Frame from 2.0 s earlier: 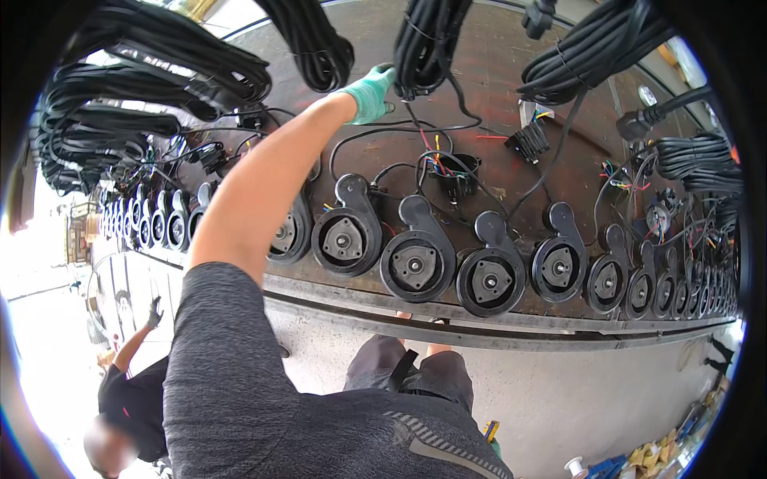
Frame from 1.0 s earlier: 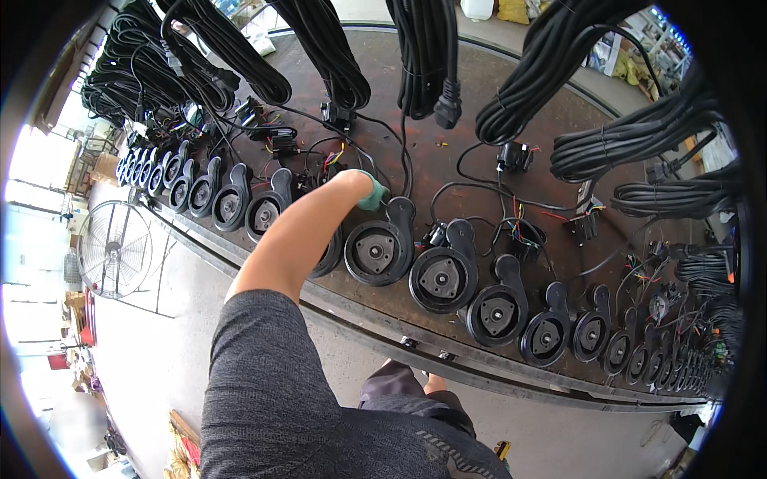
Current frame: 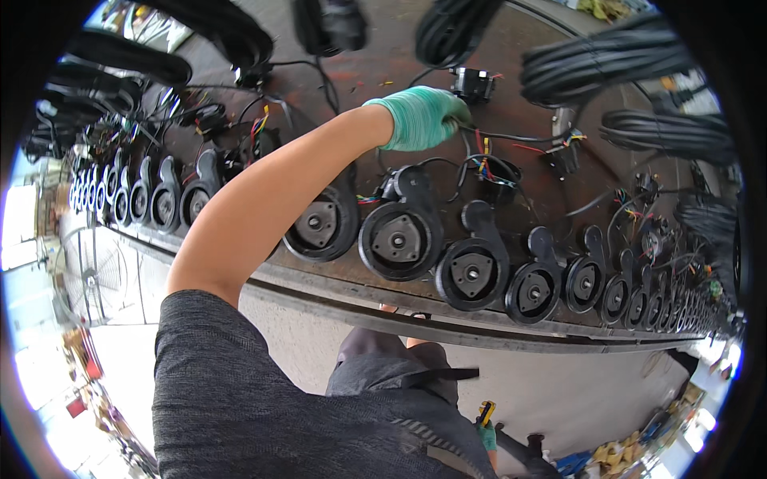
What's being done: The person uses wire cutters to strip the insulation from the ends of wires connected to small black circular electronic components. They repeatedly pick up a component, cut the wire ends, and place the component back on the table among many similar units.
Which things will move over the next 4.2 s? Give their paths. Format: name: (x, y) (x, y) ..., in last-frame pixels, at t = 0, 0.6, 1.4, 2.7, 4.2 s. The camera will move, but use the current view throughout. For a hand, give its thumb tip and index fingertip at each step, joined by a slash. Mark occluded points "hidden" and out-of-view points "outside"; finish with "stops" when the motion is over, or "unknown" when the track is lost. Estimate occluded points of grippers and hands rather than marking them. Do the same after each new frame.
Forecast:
yellow and blue wire stripper: (485, 416) (461, 438) (512, 357) (491, 303) (505, 311)
black round motor with colored wires: (473, 84) (459, 94) (396, 257) (410, 273) (417, 288)
left hand: (446, 122)/(459, 118) (469, 90)/(462, 81) (346, 275)/(360, 255) (412, 272)/(430, 257) (435, 276)/(444, 257)
right hand: (473, 422)/(477, 416) (441, 440)/(446, 437) (505, 379)/(503, 363) (447, 327)/(470, 286) (477, 326)/(478, 288)

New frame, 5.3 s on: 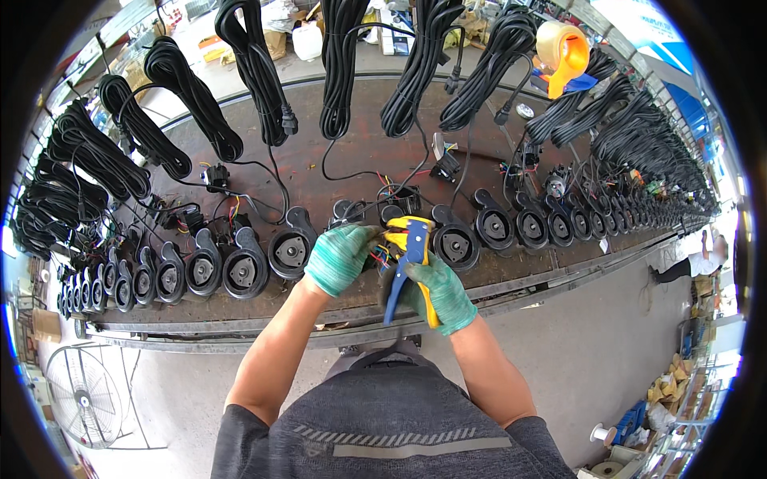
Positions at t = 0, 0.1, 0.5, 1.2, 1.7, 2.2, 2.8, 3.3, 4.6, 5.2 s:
yellow and blue wire stripper: (412, 254) (430, 254) (485, 295) (442, 288) (402, 261) (402, 258) (460, 275) (488, 327) (480, 313) (392, 238)
black round motor with colored wires: (369, 251) (361, 252) (332, 206) (352, 243) (351, 242) (355, 240) (323, 183) (278, 187) (313, 190) (337, 243)
left hand: (372, 242)/(375, 228) (367, 232)/(368, 220) (329, 167)/(329, 164) (361, 228)/(366, 214) (361, 244)/(372, 226) (367, 243)/(376, 227) (321, 176)/(328, 164) (302, 194)/(304, 190) (305, 192)/(298, 186) (322, 243)/(317, 223)
right hand: (413, 265)/(401, 260) (427, 268)/(412, 256) (485, 301)/(476, 289) (440, 300)/(431, 281) (397, 277)/(392, 250) (398, 265)/(391, 249) (460, 282)/(449, 268) (490, 327)/(482, 320) (471, 323)/(465, 306) (377, 251)/(376, 240)

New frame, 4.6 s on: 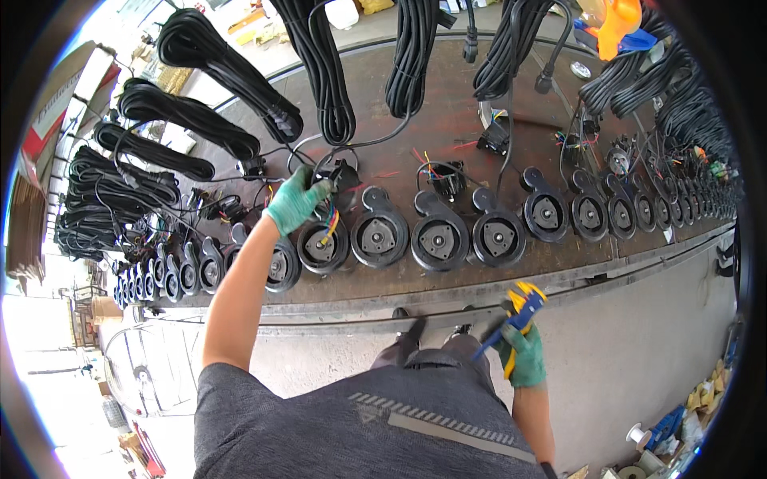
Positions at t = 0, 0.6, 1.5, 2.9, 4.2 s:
yellow and blue wire stripper: (519, 317) (424, 230) (420, 258) (431, 273) (465, 279)
black round motor with colored wires: (339, 178) (365, 236) (364, 227) (355, 234) (374, 230)
left hand: (329, 183)/(324, 175) (347, 239)/(344, 215) (395, 253)/(397, 224) (397, 255)/(402, 241) (378, 222)/(383, 209)
right hand: (506, 329)/(504, 306) (406, 246)/(407, 232) (406, 273)/(402, 250) (424, 280)/(417, 267) (463, 290)/(458, 264)

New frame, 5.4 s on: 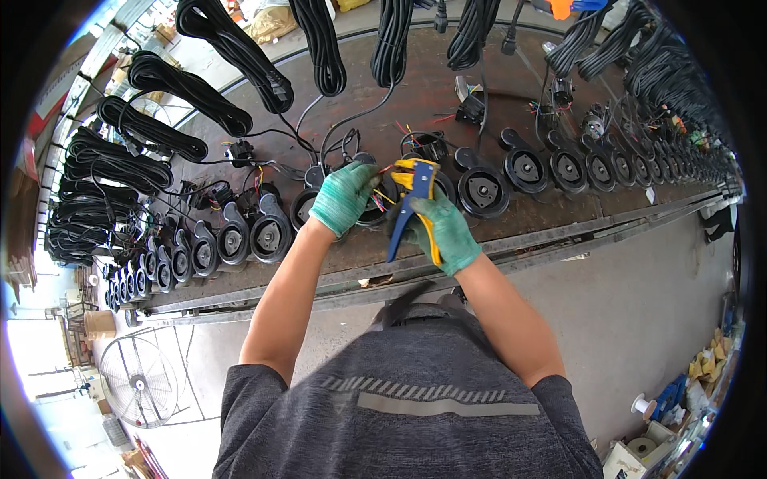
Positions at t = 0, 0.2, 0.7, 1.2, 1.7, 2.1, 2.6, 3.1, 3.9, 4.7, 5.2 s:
yellow and blue wire stripper: (417, 198) (463, 207) (541, 272) (557, 312) (564, 277) (534, 225) (491, 214) (484, 215) (482, 218) (545, 277) (586, 262)
black round motor with colored wires: (366, 194) (363, 192) (352, 141) (376, 127) (381, 127) stops
black round motor with colored wires: (429, 147) (429, 147) (429, 147) (429, 147) (432, 126) (430, 147) (417, 164) (414, 165) (416, 164) (427, 158) (424, 160)
left hand: (374, 181)/(378, 169) (367, 171)/(370, 160) (361, 147)/(360, 139) (388, 130)/(385, 140) (427, 120)/(424, 119) (433, 159)/(429, 151) (449, 194)/(453, 180) (447, 201)/(454, 186) (447, 200)/(454, 186) (439, 155)/(439, 148) (441, 130)/(433, 127)
right hand: (416, 200)/(408, 184) (462, 215)/(453, 193) (546, 273)/(537, 264) (559, 312)/(556, 302) (564, 279)/(559, 268) (533, 238)/(524, 216) (490, 228)/(480, 200) (478, 225)/(476, 199) (478, 225)/(472, 203) (543, 282)/(540, 266) (584, 263)/(582, 251)

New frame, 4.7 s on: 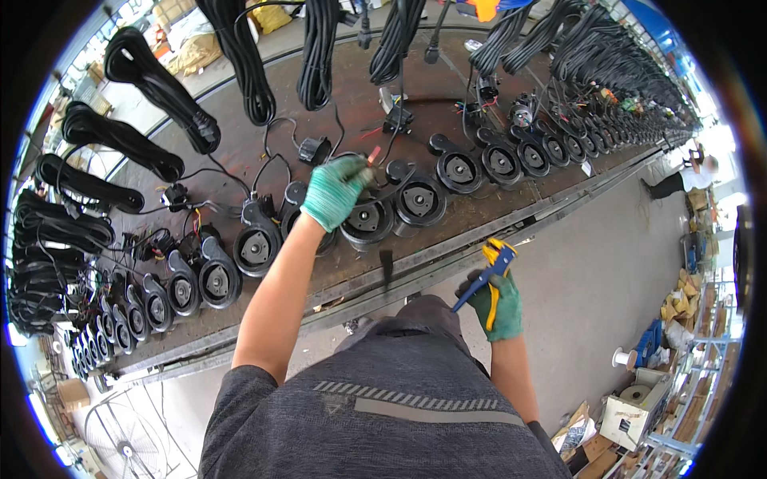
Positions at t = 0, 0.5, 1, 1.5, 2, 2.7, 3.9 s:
yellow and blue wire stripper: (494, 271) (532, 247) (551, 242) (531, 188) (484, 187) (521, 180) (520, 175)
black round motor with colored wires: (398, 121) (398, 121) (386, 125) (469, 171) (461, 173) (476, 172) hidden
left hand: (371, 173)/(370, 165) (370, 145)/(361, 143) (383, 123)/(377, 121) (460, 193)/(466, 185) (461, 170)/(445, 153) (480, 156)/(477, 149) (486, 174)/(485, 161)
right hand: (493, 276)/(487, 261) (530, 248)/(526, 237) (552, 244)/(545, 235) (523, 201)/(516, 187) (476, 201)/(472, 182) (516, 185)/(505, 179) (522, 180)/(507, 177)

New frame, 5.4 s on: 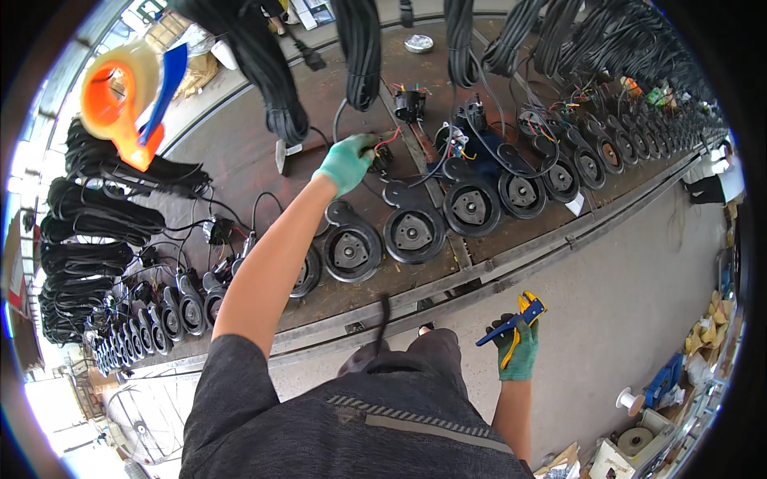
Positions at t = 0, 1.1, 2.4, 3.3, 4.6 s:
yellow and blue wire stripper: (521, 321) (503, 281) (478, 245) (574, 253) (551, 211)
black round motor with colored wires: (378, 157) (380, 184) (430, 214) (346, 144) (374, 170)
black round motor with colored wires: (409, 104) (409, 104) (409, 104) (409, 104) (468, 194)
left hand: (370, 155)/(371, 139) (386, 209)/(383, 195) (425, 241)/(428, 227) (358, 146)/(352, 144) (449, 239)/(450, 226)
right hand: (519, 321)/(526, 307) (500, 296)/(498, 264) (486, 260)/(463, 228) (574, 258)/(569, 241) (550, 228)/(543, 207)

